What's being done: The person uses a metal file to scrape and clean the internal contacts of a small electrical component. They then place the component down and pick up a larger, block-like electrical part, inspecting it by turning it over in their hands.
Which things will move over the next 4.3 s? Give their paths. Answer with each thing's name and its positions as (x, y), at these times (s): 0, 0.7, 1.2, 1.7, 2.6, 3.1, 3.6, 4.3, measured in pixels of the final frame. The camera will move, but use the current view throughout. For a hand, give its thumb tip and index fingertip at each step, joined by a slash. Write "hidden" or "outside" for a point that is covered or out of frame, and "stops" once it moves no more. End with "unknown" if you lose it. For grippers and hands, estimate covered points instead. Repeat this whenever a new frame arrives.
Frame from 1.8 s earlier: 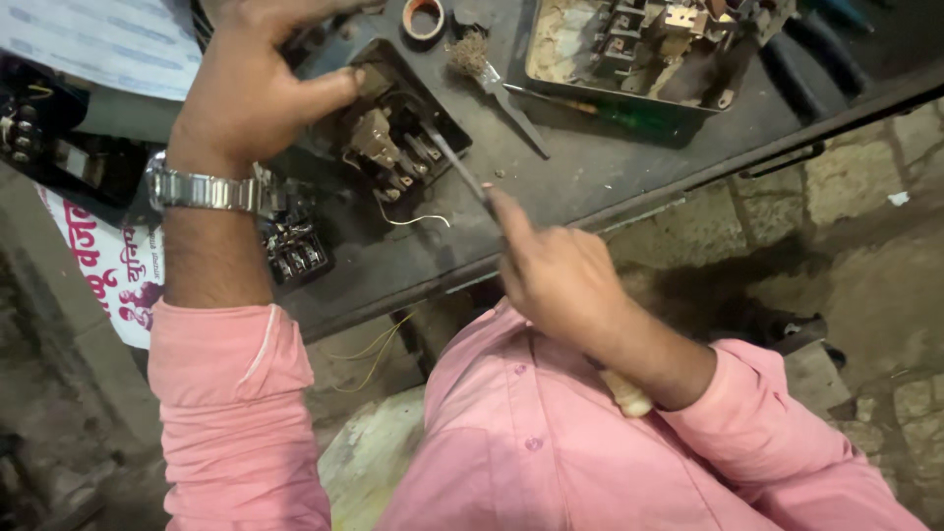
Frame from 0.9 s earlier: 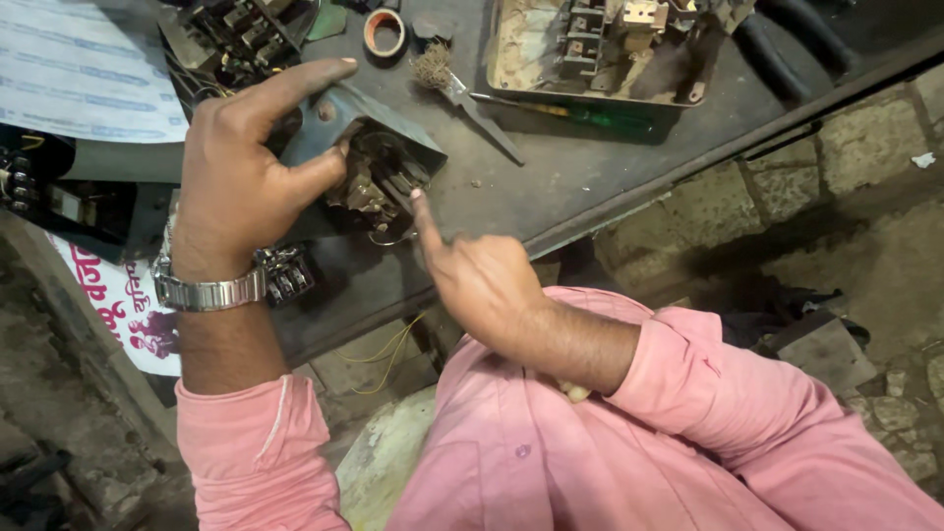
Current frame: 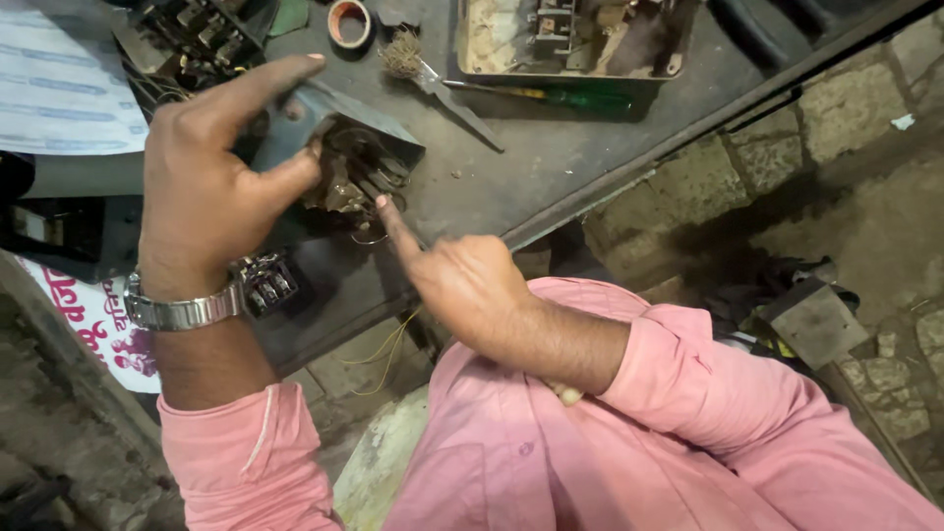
flat metal file with cream handle: (406, 230) (387, 209) (407, 225) (412, 225) (401, 242) (400, 244) (399, 222) (398, 194)
right hand: (442, 271)/(397, 192) (437, 274)/(395, 204) (440, 270)/(396, 200) (440, 268)/(396, 192) (441, 284)/(391, 195) (442, 294)/(391, 197) (463, 300)/(417, 226) (466, 271)/(409, 184)

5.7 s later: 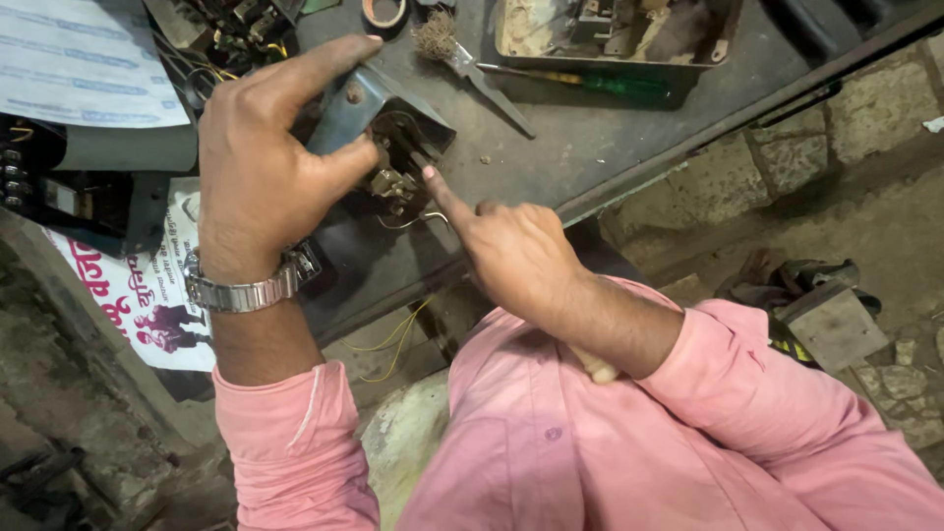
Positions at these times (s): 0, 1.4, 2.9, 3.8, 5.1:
flat metal file with cream handle: (422, 162) (434, 178) (417, 169) (411, 192) (428, 203)
grey metal starter box with contacts and white wire: (379, 142) (373, 154) (368, 159) (381, 147) (359, 207)
left hand: (376, 134)/(365, 46) (371, 145)/(365, 53) (365, 146)/(361, 53) (363, 142)/(357, 58) (375, 189)/(356, 91)
right hand: (486, 246)/(431, 164) (488, 252)/(447, 179) (477, 253)/(431, 170) (480, 265)/(426, 187) (470, 258)/(417, 192)

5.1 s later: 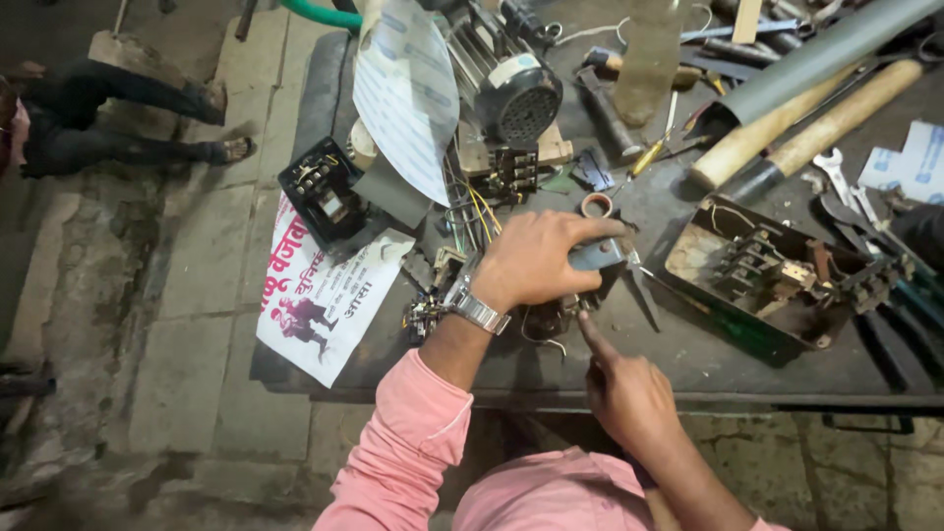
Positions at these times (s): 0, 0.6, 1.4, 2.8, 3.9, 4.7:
flat metal file with cream handle: (586, 316) (586, 322) (680, 369) (696, 382) (667, 397) (606, 351)
grey metal starter box with contacts and white wire: (575, 283) (567, 274) (523, 267) (589, 344) (556, 371) (515, 355)
left hand: (596, 277)/(620, 226) (589, 275)/(610, 226) (519, 266)/(514, 202) (495, 340)/(531, 346) (465, 378)/(493, 383) (449, 377)/(442, 355)
right hand: (593, 369)/(583, 305) (591, 366)/(582, 308) (669, 379)/(680, 315) (702, 296)/(681, 264) (637, 299)/(620, 314) (594, 384)/(593, 366)

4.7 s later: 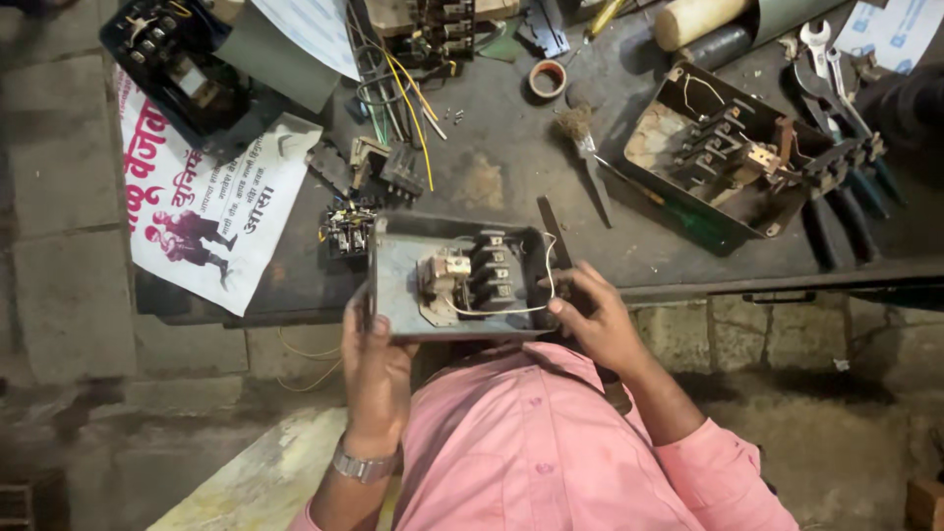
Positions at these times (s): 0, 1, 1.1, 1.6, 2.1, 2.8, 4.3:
flat metal file with cream handle: (562, 265) (721, 245) (727, 220) (744, 273) (736, 280) (732, 295) (652, 294)
grey metal starter box with contacts and white wire: (462, 277) (509, 176) (508, 148) (518, 161) (323, 134) (295, 272) (508, 260)
left hand: (385, 315)/(373, 282) (577, 347)/(496, 224) (607, 353)/(522, 228) (603, 296)/(589, 306) (357, 221)/(281, 186) (265, 338)/(214, 318) (451, 243)/(434, 201)
right hand: (549, 303)/(547, 281) (691, 286)/(695, 246) (706, 293)/(732, 231) (737, 286)/(789, 215) (725, 292)/(742, 237) (719, 303)/(735, 256) (646, 318)/(655, 271)

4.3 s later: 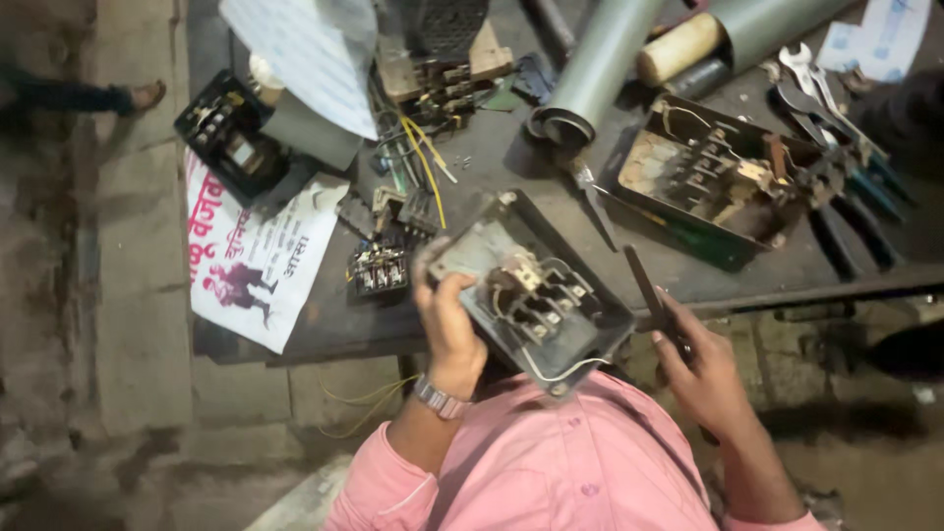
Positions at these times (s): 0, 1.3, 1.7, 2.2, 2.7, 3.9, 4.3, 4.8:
flat metal file with cream handle: (664, 317) (637, 322) (612, 319) (558, 295) (590, 230) (514, 209) stops
grey metal starter box with contacts and white wire: (528, 295) (546, 264) (503, 246) (469, 249) (462, 258) (448, 254) stops
rolled grey-green sheet: (597, 66) (597, 66) (597, 66) (597, 66) (597, 66) hidden outside outside
left hand: (463, 279)/(447, 244) (509, 289)/(486, 250) (473, 311)/(460, 291) (441, 292)/(432, 309) (412, 278)/(402, 292) (489, 439)/(487, 442) (429, 382)/(431, 385) (410, 270)/(355, 248)
right hand: (657, 340)/(661, 294) (617, 309)/(621, 287) (570, 293)/(599, 255) (540, 295)/(559, 258) (592, 241)/(583, 210) outside (674, 14)/outside (524, 160)/(519, 122)

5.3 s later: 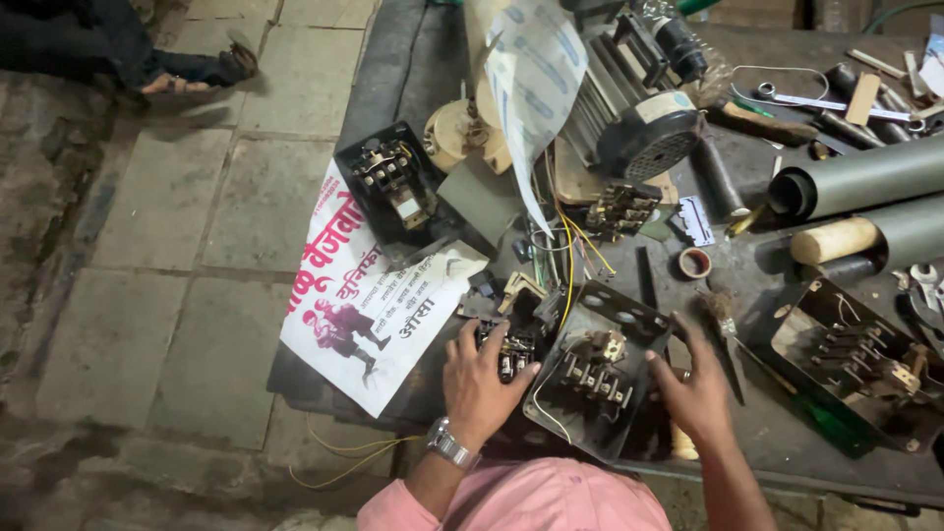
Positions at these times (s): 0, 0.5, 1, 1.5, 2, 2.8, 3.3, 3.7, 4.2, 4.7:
flat metal file with cream handle: (656, 324) (656, 324) (656, 324) (656, 324) (656, 324) (712, 363) (730, 362) stops
grey metal starter box with contacts and white wire: (597, 372) (598, 378) (574, 378) (519, 359) (500, 354) (518, 344) stops
small black contact block: (509, 351) (490, 346) (432, 364) (415, 376) (433, 387) (651, 385) (658, 385) (650, 382) (647, 379) (663, 369)
worn paintbrush: (727, 332) (727, 332) (727, 332) (727, 332) (727, 332) (727, 332) (709, 319) (720, 303) (717, 257) (715, 208)
left hand: (533, 368)/(502, 323) (511, 371)/(491, 318) (445, 380)/(417, 333) (429, 393)/(399, 343) (449, 413)/(413, 356) (645, 410)/(647, 354) (645, 408)/(638, 344) (638, 404)/(620, 346) (638, 402)/(616, 345) (645, 393)/(639, 329)
right hand: (649, 361)/(674, 317) (659, 400)/(669, 343) (605, 429)/(606, 410) (512, 420)/(512, 414) (532, 392)/(533, 381) (693, 406)/(692, 373) (708, 371)/(699, 348) (723, 341)/(727, 329) (715, 296)/(709, 283) (709, 310)/(714, 302)

